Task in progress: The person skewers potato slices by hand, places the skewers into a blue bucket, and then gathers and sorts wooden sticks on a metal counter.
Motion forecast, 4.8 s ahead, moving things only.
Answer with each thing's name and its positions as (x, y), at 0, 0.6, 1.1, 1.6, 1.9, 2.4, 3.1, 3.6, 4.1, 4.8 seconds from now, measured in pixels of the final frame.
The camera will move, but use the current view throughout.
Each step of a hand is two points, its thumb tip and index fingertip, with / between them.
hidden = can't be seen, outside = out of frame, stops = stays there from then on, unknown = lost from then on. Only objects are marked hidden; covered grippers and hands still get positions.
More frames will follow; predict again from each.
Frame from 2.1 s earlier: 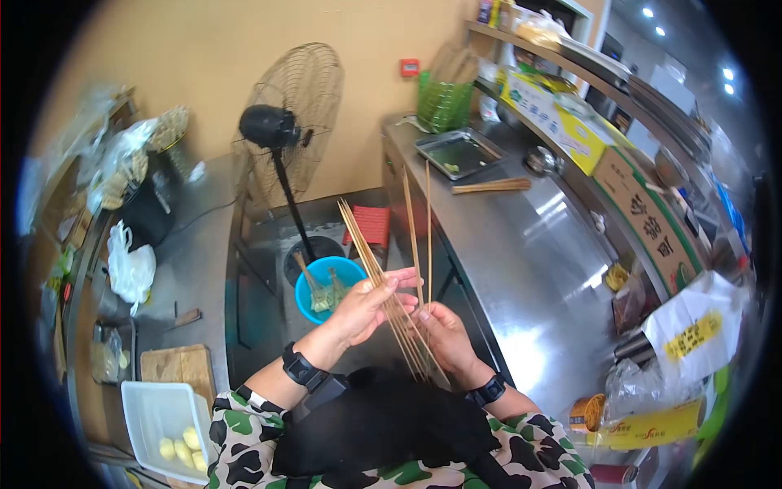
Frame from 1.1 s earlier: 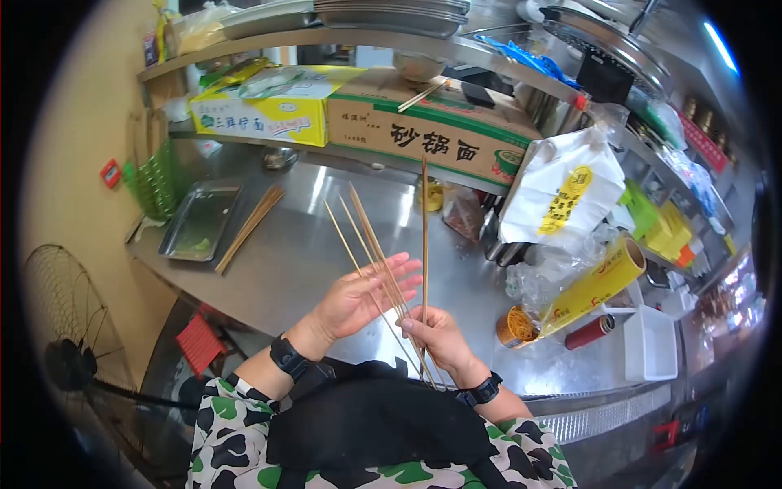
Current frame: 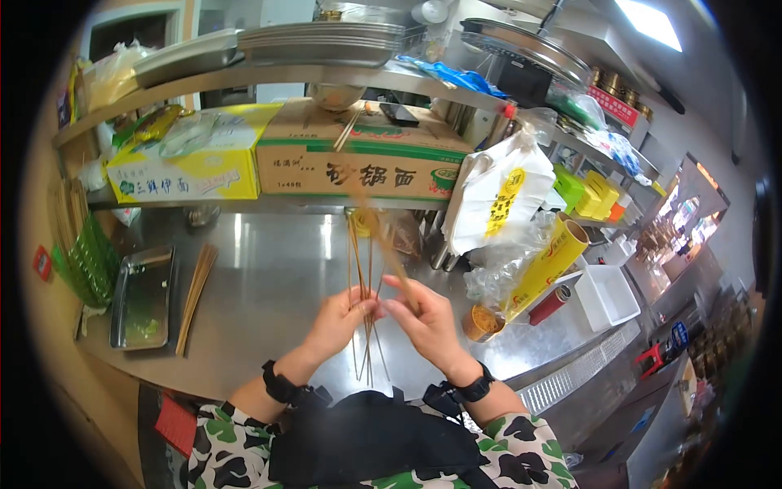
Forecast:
thick bundle of wooden skewers: (195, 297) (195, 297) (195, 297) (195, 297) (195, 297) (195, 297) (195, 297) (195, 297) (195, 297) (241, 320)
small bunch of wooden skewers: (364, 300) (376, 306) (274, 322) (268, 350) (273, 347) (220, 353) (213, 377) (243, 330) (299, 318) (387, 285)
few thin wooden skewers: (385, 244) (443, 229) (478, 320) (407, 277) (349, 283) (288, 151) (283, 126) (292, 128) stops
left hand: (373, 301)/(378, 299) (374, 319)/(381, 315) (249, 279)/(255, 283) (242, 299)/(247, 301) (258, 307)/(262, 311) (195, 323)/(208, 320) (194, 351)/(201, 344) (224, 310)/(229, 306) (208, 304)/(192, 301) (240, 358)/(256, 361)
right hand: (389, 304)/(391, 282) (418, 254)/(417, 260) (503, 279)/(496, 280) (403, 323)/(396, 334) (374, 372)/(374, 384) (294, 179)/(290, 183) (294, 144)/(297, 129) (271, 340)/(274, 334) (355, 346)/(356, 345) (389, 337)/(382, 339)

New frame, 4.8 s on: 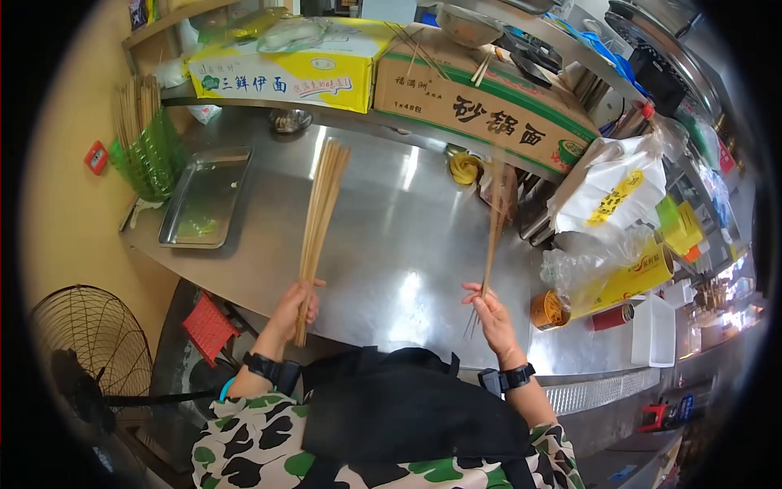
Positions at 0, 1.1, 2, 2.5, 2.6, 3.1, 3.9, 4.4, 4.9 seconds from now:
thick bundle of wooden skewers: (315, 238) (433, 233) (499, 280) (502, 284) (500, 280) (491, 281) (483, 282) (482, 283) (488, 287)
small bunch of wooden skewers: (491, 244) (592, 246) (658, 251) (666, 270) (667, 271) (648, 271) (642, 262) (636, 265) (639, 255)
left hand: (305, 281)/(321, 287) (433, 316)/(438, 324) (479, 334)/(482, 345) (478, 343)/(474, 346) (479, 339)/(473, 344) (475, 344)/(466, 342) (462, 339)/(461, 342) (465, 337)/(463, 340) (468, 347)/(464, 347)
right hand: (475, 300)/(466, 300) (538, 288)/(531, 281) (594, 277)/(592, 275) (600, 291)/(597, 290) (599, 291)/(598, 293) (590, 291)/(588, 295) (575, 284)/(574, 285) (578, 284)/(572, 280) (579, 281)/(578, 285)

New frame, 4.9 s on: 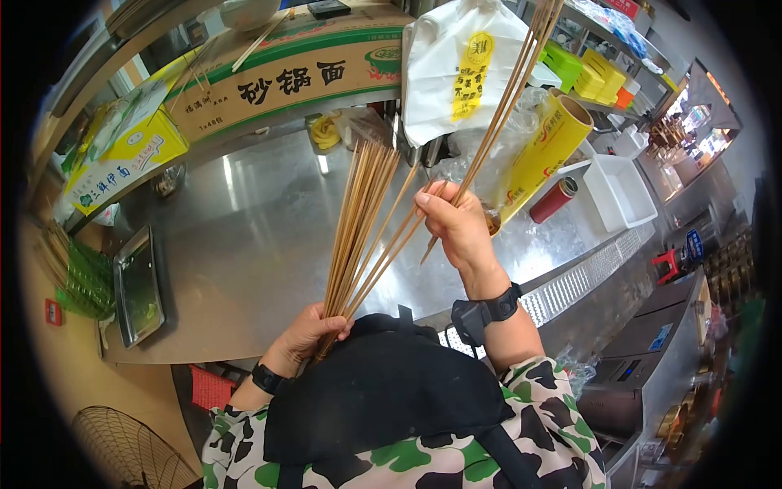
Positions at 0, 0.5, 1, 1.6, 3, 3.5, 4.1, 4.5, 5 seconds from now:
thick bundle of wooden skewers: (352, 244) (346, 250) (253, 273) (224, 246) (252, 254) (192, 249) (229, 253) (237, 255) (240, 274)
small bunch of wooden skewers: (497, 122) (555, 99) (479, 150) (323, 159) (342, 185) (416, 212) (355, 221) (333, 252) (286, 204)
single dark skewer: hidden hidden (370, 274) (256, 270) (257, 272) (223, 238) (196, 207) (183, 192) (183, 192)
single light wooden skewer: hidden hidden hidden (273, 250) (206, 269) (262, 257) (220, 251) (196, 247) (196, 247)
left hand: (345, 320)/(348, 319) (342, 337)/(342, 334) (275, 332)/(279, 334) (220, 313)/(223, 312) (231, 311)/(232, 310) (188, 287)/(196, 289) (211, 290)/(220, 287) (214, 293)/(221, 284) (216, 309)/(225, 304)
right hand: (422, 196)/(426, 200) (478, 131)/(481, 133) (459, 157)/(461, 157) (261, 210)/(261, 209) (288, 217)/(284, 216) (393, 203)/(388, 207) (334, 232)/(327, 232) (320, 249)/(304, 249) (244, 253)/(249, 254)

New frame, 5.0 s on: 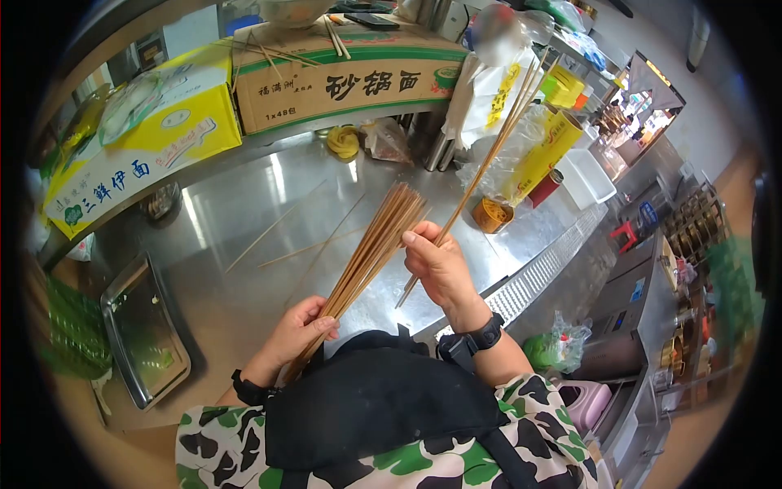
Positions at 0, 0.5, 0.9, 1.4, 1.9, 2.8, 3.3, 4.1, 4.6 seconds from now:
thick bundle of wooden skewers: (358, 271) (323, 274) (299, 281) (295, 256) (315, 254) (340, 255) (341, 246) (359, 235) (385, 256)
small bunch of wooden skewers: (474, 181) (458, 191) (394, 266) (394, 251) (431, 219) (451, 196) (391, 177) (400, 177) (424, 204)
left hand: (331, 318)/(336, 312) (312, 311)/(315, 302) (302, 305)/(301, 297) (298, 269)/(300, 262) (308, 282)/(323, 275) (330, 280)/(340, 268) (342, 284)/(341, 264) (348, 284)/(350, 274) (360, 302)/(365, 294)
right hand: (409, 234)/(410, 236) (410, 235)/(405, 240) (381, 278)/(375, 280) (385, 273)/(376, 272) (402, 279)/(395, 290) (386, 227)/(385, 230) (333, 268)/(332, 267) (346, 258)/(349, 266) (472, 91)/(447, 82)

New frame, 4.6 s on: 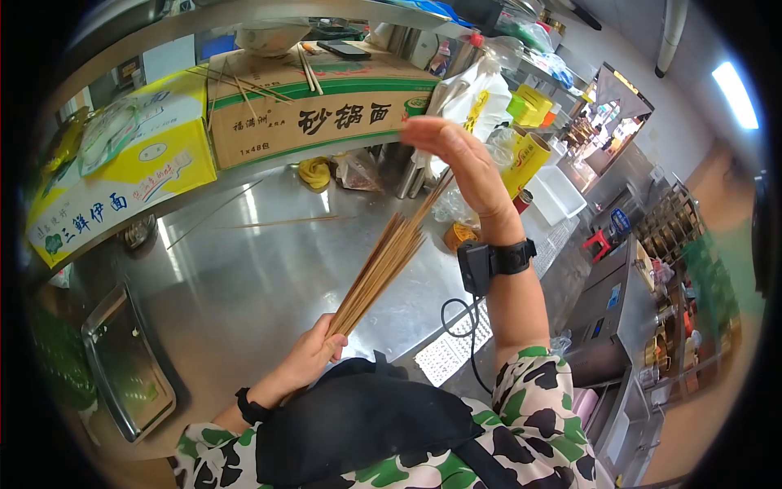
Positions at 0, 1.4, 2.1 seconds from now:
thick bundle of wooden skewers: (362, 291) (352, 282) (342, 291)
left hand: (340, 336)/(344, 328) (333, 329)/(339, 322) (325, 317)/(335, 317)
right hand: (442, 132)/(418, 122) (396, 196)/(378, 185) (362, 265)/(349, 258)

